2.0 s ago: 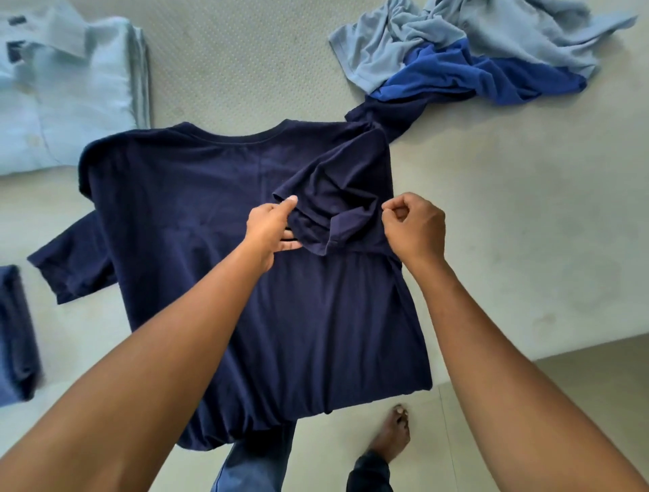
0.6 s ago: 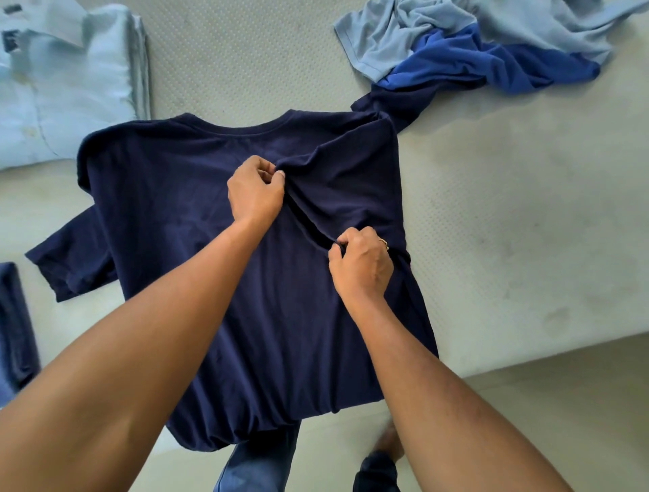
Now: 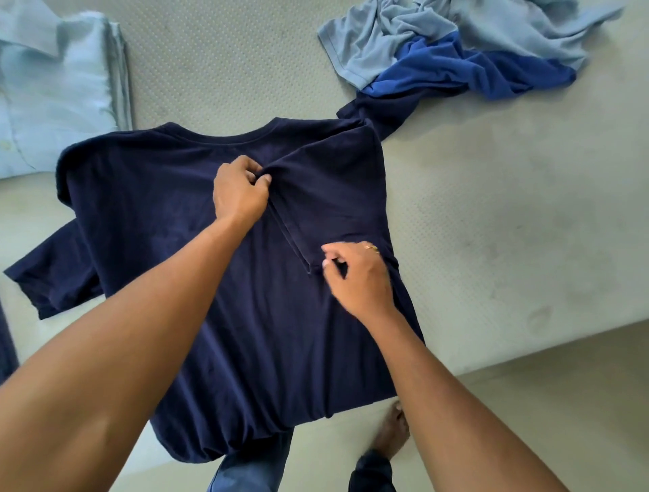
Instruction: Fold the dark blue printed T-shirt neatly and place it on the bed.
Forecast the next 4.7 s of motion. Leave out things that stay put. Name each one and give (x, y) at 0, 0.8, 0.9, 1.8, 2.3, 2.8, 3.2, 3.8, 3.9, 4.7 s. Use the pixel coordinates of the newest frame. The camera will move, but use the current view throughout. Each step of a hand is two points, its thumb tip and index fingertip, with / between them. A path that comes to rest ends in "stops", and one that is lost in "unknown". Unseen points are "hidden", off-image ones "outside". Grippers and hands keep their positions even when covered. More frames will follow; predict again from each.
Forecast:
dark blue printed T-shirt: (248, 279) (264, 287) (272, 294) (237, 289) (230, 275) (228, 268) (225, 271) (228, 268) (228, 274) (239, 288)
left hand: (266, 171)/(259, 171) (300, 224)/(302, 221) (300, 220)/(305, 216) (228, 191)/(220, 167) (247, 164)/(246, 153) (212, 170)/(186, 161) (227, 223)/(216, 223) (333, 407)/(317, 410) (337, 425)/(325, 430) (199, 266)/(190, 256)
right hand: (339, 258)/(338, 245) (413, 370)/(422, 370) (417, 379)/(428, 379) (364, 264)/(364, 245) (349, 162)/(345, 151) (343, 121)/(356, 122) (356, 255)/(357, 264) (352, 400)/(361, 391) (362, 411)/(367, 402) (285, 297)/(284, 284)

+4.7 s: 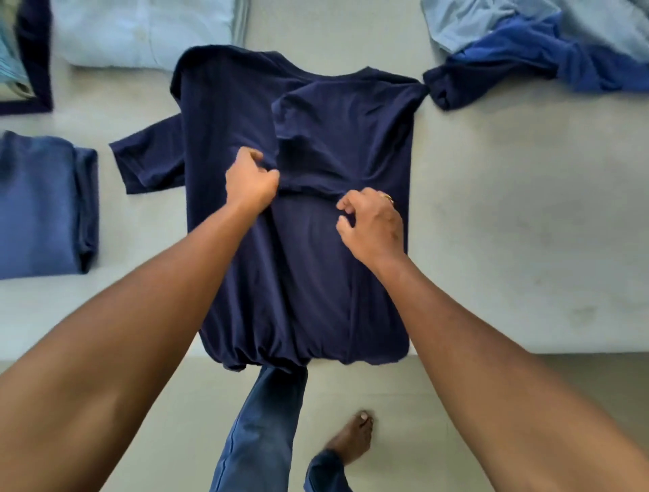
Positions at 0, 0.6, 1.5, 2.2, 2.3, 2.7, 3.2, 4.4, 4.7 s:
dark blue printed T-shirt: (299, 208) (291, 199) (288, 199) (289, 202) (291, 205) (291, 205) (292, 206) (298, 208) (298, 208)
left hand: (273, 175)/(265, 167) (293, 99)/(291, 99) (282, 95)/(269, 85) (272, 100)/(266, 97) (270, 101)/(263, 100) (283, 97)/(280, 96) (361, 160)/(355, 163) (309, 206)/(307, 212) (182, 179)/(186, 190)
right hand: (342, 220)/(344, 209) (351, 135)/(348, 132) (413, 102)/(401, 77) (273, 186)/(276, 181) (273, 193)/(276, 186) (314, 174)/(312, 161) (393, 141)/(389, 167) (333, 168)/(336, 147) (282, 192)/(284, 168)

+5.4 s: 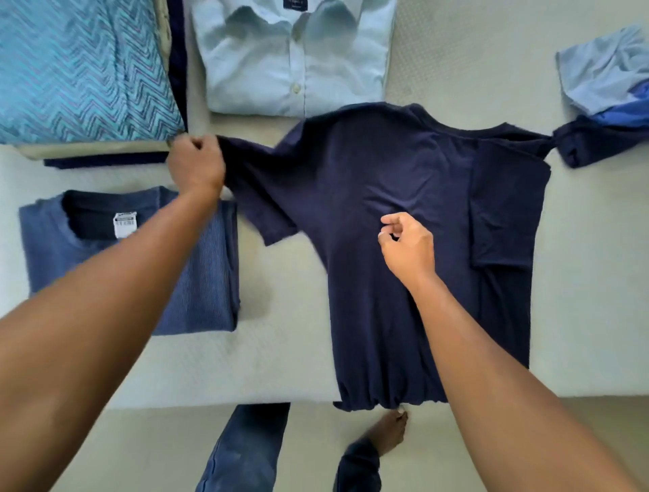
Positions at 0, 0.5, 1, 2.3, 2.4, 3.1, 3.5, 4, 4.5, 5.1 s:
dark blue printed T-shirt: (421, 249) (418, 252) (417, 239) (412, 251) (410, 250) (395, 246) (405, 247) (411, 259) (430, 244) (430, 245)
left hand: (204, 139)/(211, 155) (242, 157)/(226, 163) (242, 182)/(231, 170) (276, 186)/(250, 178) (259, 169)/(232, 165) (207, 141)/(215, 149) (276, 160)/(291, 99) (317, 339)/(305, 332) (392, 431)/(382, 402) (368, 365)/(350, 357)
right hand: (385, 235)/(382, 222) (339, 272)/(349, 264) (341, 380)/(353, 372) (343, 274)/(339, 267) (344, 212)/(339, 204) (311, 85)/(314, 74) (265, 126)/(273, 166) (376, 106)/(369, 108) (480, 121)/(476, 109) (398, 371)/(406, 363)

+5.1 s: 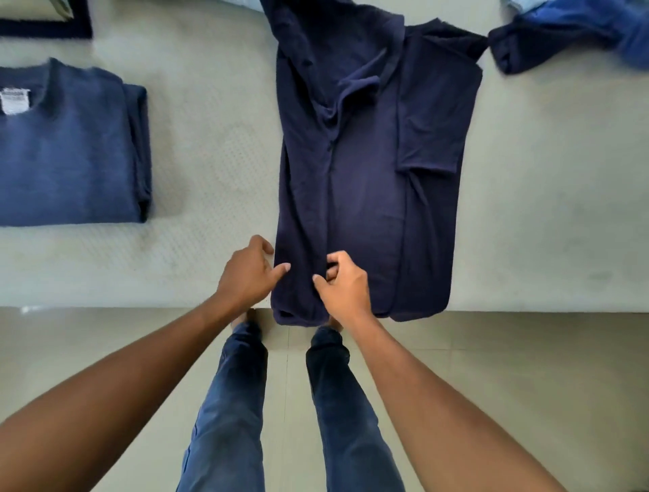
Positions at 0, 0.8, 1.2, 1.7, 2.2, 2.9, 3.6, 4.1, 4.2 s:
dark blue printed T-shirt: (367, 162) (366, 154) (371, 152) (373, 152) (375, 144) (372, 162) (372, 168) (370, 171) (368, 180)
left hand: (286, 264)/(269, 257) (264, 23)/outside outside outside (301, 107)/(282, 117) (295, 299)/(289, 295) (272, 327)/(270, 315) (260, 367)/(256, 351) (258, 370)/(252, 356)
right hand: (317, 271)/(328, 265) (377, 70)/(379, 78) (386, 50)/(390, 76) (426, 92)/(431, 91) (381, 142)/(398, 133) (313, 306)/(327, 315) (315, 328)/(325, 321) (312, 329)/(321, 334) (324, 313)/(327, 323)

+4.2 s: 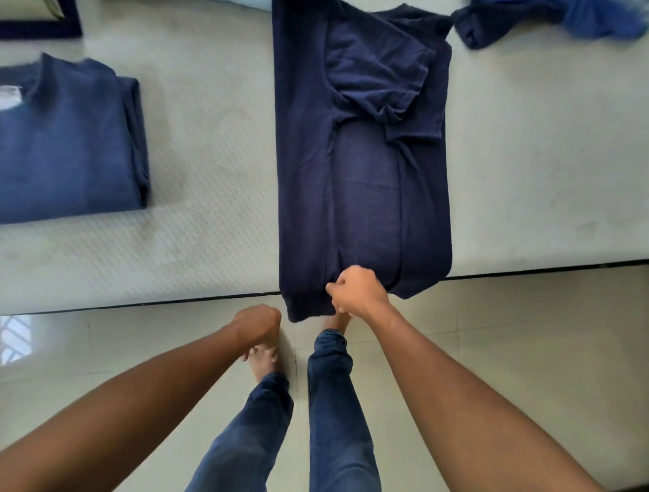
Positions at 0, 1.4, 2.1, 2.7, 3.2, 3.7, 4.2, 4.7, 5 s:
dark blue printed T-shirt: (362, 147) (362, 124) (362, 107) (364, 114) (364, 120) (371, 136) (372, 165) (398, 168) (386, 138)
left hand: (273, 352)/(265, 339) (304, 10)/outside (291, 11)/outside (299, 61)/(261, 3) (304, 109)/(264, 105) (319, 262)/(305, 254) (321, 341)/(304, 335) (311, 290)/(325, 280) (286, 134)/(298, 160)
right hand: (334, 284)/(338, 295) (425, 34)/(425, 33) (322, 106)/(329, 82) (339, 107)/(336, 95) (357, 148)/(355, 128) (421, 247)/(427, 243) (429, 334)/(426, 328) (473, 285)/(469, 277) (481, 172)/(466, 177)

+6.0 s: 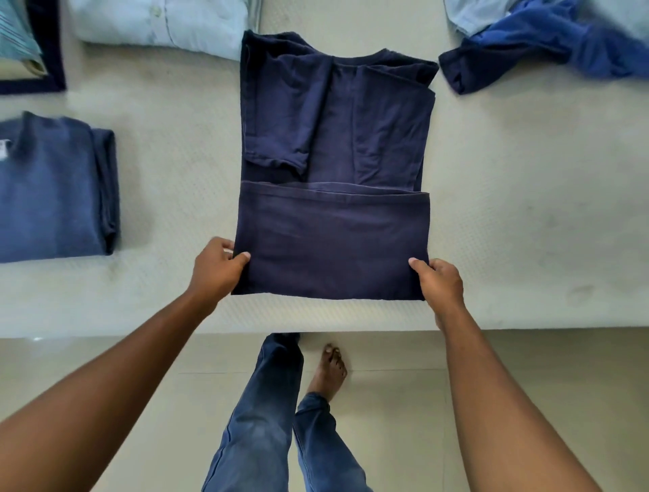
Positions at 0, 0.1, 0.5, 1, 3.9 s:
dark blue printed T-shirt: (333, 178) (332, 177) (337, 98) (339, 94) (235, 151)
left hand: (243, 250)/(233, 243) (235, 236)/(229, 220) (202, 48)/(228, 85) (299, 73)/(290, 47) (143, 158)/(152, 163)
right hand: (415, 260)/(421, 268) (423, 251)/(435, 245) (493, 93)/(467, 108) (386, 74)/(402, 58) (377, 126)/(307, 132)

